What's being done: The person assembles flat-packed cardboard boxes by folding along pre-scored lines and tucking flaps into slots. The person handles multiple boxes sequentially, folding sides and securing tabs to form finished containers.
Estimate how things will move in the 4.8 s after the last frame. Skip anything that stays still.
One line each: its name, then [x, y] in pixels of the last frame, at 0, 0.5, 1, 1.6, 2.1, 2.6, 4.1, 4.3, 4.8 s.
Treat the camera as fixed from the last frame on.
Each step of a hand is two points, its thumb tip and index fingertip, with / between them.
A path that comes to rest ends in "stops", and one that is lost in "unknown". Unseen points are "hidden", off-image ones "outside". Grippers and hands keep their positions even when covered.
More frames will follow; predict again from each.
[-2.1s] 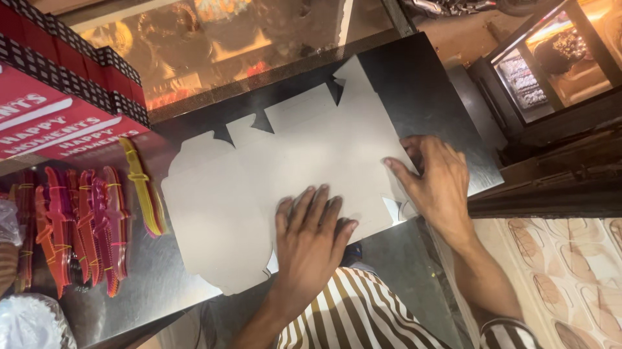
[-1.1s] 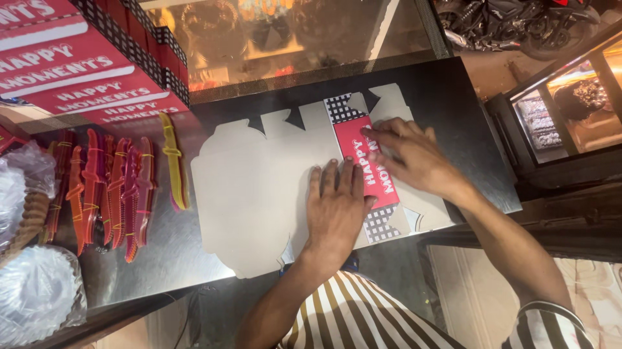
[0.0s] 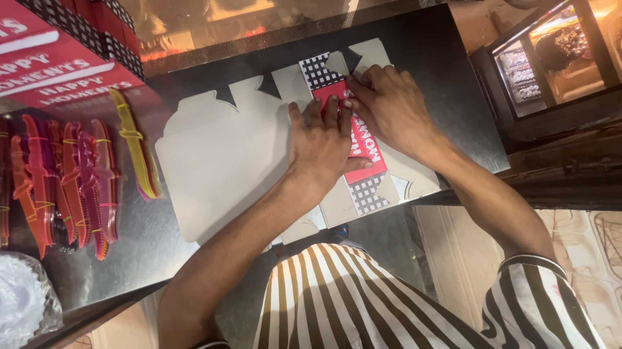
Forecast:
red and checkered Happy Moments cardboard box blank: [272, 150] [272, 150] [273, 154] [259, 160] [245, 161] [241, 169] [238, 167] stops
left hand: [367, 164]/[342, 104] [367, 165]/[343, 105] [367, 160]/[338, 112] [326, 161]/[324, 157] [252, 187]/[236, 163] [249, 193]/[230, 162] stops
right hand: [350, 106]/[349, 83] [369, 138]/[365, 115] [383, 177]/[385, 162] [357, 152]/[352, 143] [286, 174]/[277, 135] [281, 172]/[275, 135] [300, 197]/[280, 189] [304, 173]/[279, 169] [279, 145]/[275, 110]

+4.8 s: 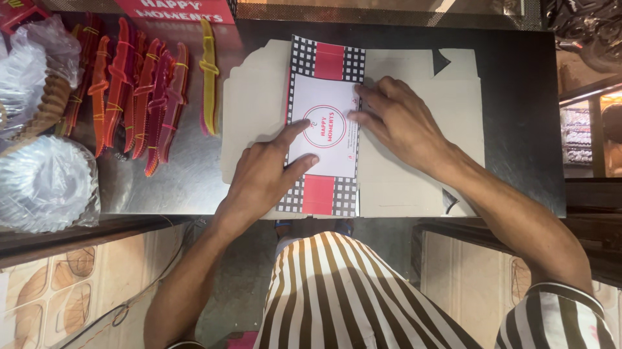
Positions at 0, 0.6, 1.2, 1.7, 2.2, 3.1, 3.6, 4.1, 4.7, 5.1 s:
red and checkered Happy Moments cardboard box blank: [313, 128] [313, 127] [314, 124] [315, 124] [315, 122] [331, 135] [386, 141] [345, 87] [342, 104] [353, 120]
left hand: [313, 159]/[305, 123] [311, 154]/[288, 115] [346, 172]/[343, 110] [334, 143]/[338, 101] [334, 143]/[338, 101] [321, 146]/[302, 91] [383, 144]/[406, 105] [309, 96]/[311, 46] [313, 114]/[304, 76] [329, 132]/[314, 86]
right hand: [355, 122]/[361, 87] [345, 127]/[366, 76] [348, 127]/[364, 80] [357, 133]/[364, 104] [361, 196]/[360, 171] [367, 182]/[374, 138] [420, 152]/[413, 123] [449, 124]/[397, 112] [432, 136]/[394, 109] [403, 152]/[440, 95]

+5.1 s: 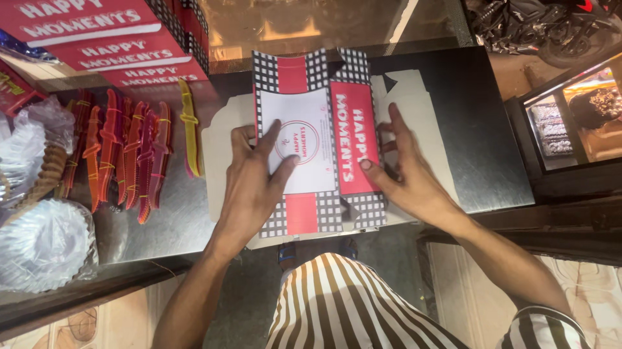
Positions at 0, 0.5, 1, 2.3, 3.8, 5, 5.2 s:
red and checkered Happy Moments cardboard box blank: [316, 143] [335, 147] [352, 138] [326, 140] [299, 161] stops
left hand: [295, 157]/[277, 119] [317, 161]/[301, 128] [336, 159]/[325, 105] [305, 169]/[308, 125] [337, 153]/[334, 122] stops
right hand: [365, 164]/[390, 111] [377, 163]/[390, 133] [380, 163]/[394, 134] [381, 163]/[395, 119] [345, 188]/[348, 161] [375, 161]/[353, 139] [381, 192]/[360, 168]

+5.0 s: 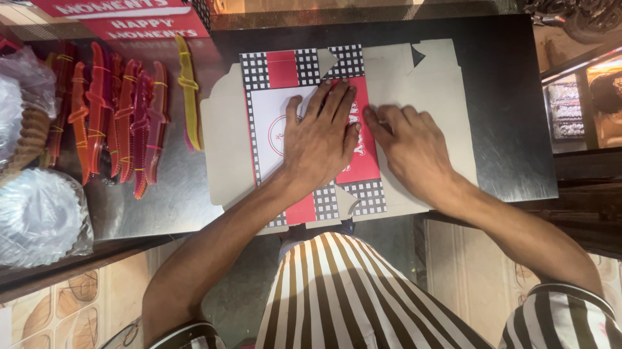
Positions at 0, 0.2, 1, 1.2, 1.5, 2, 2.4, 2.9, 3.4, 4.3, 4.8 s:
red and checkered Happy Moments cardboard box blank: [311, 136] [309, 134] [311, 133] [312, 130] [334, 115] [399, 121] [370, 125] [365, 123] [360, 129] [331, 130] [322, 129]
left hand: [354, 128]/[348, 90] [353, 126]/[348, 89] [277, 150]/[245, 115] [274, 159]/[239, 114] [265, 139]/[280, 98] [407, 213]/[419, 165] [363, 207]/[349, 165] [328, 211]/[305, 164] [354, 249]/[334, 182] [302, 206]/[308, 199] [384, 227]/[377, 200]
right hand: [391, 137]/[370, 111] [395, 171]/[376, 144] [404, 206]/[380, 179] [398, 200]/[377, 177] [402, 195]/[391, 171] [476, 208]/[542, 163] [504, 180]/[510, 170] [434, 194]/[475, 157] [451, 216]/[477, 173] [465, 183]/[489, 164] [429, 208]/[441, 162]

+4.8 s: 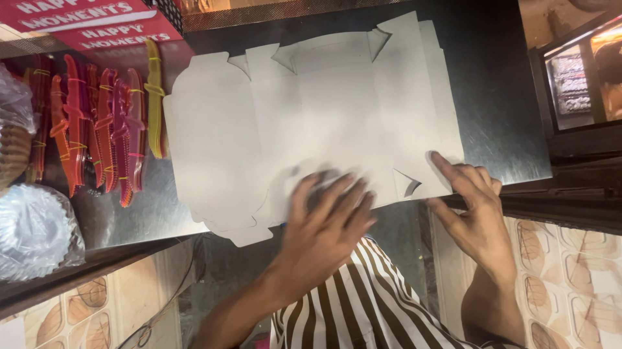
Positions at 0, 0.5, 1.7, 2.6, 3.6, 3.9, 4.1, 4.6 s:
left hand: [376, 225]/[368, 198] [404, 179]/[401, 166] [409, 168]/[398, 164] [407, 168]/[394, 158] [406, 198]/[395, 167] [406, 199]/[395, 169] [406, 200]/[395, 170] [411, 200]/[398, 168]
right hand: [423, 203]/[433, 156] [438, 191]/[431, 160] [419, 173]/[431, 132] [419, 171]/[432, 131] [416, 207]/[416, 166] [426, 203]/[427, 166] [432, 203]/[435, 166] [427, 163]/[436, 138]

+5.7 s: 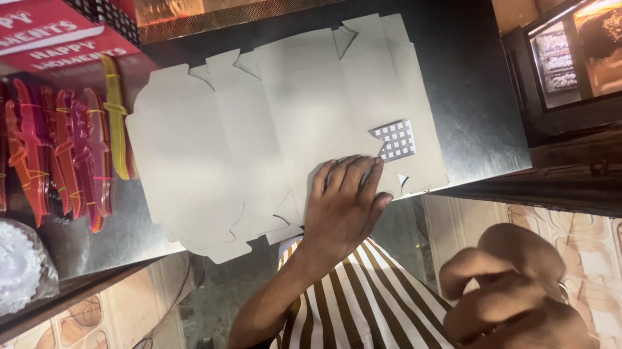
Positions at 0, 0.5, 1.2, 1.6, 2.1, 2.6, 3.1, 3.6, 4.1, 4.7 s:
red and checkered Happy Moments cardboard box blank: [274, 136] [278, 135] [281, 137] [286, 136] [287, 134] [283, 134] stops
left hand: [391, 197]/[377, 163] [393, 199]/[380, 162] [330, 202]/[327, 178] [328, 204]/[329, 177] [338, 203]/[315, 179] [329, 175]/[301, 165] [326, 176]/[297, 152] [325, 177]/[286, 141] [313, 181]/[289, 144] [304, 180]/[286, 143]
right hand: outside [401, 156]/[404, 107] [418, 168]/[420, 146] [361, 214]/[362, 167] [372, 197]/[367, 170] [347, 168]/[372, 118] [340, 200]/[341, 176] [341, 211]/[339, 174] [360, 204]/[364, 169] [340, 191]/[331, 157]

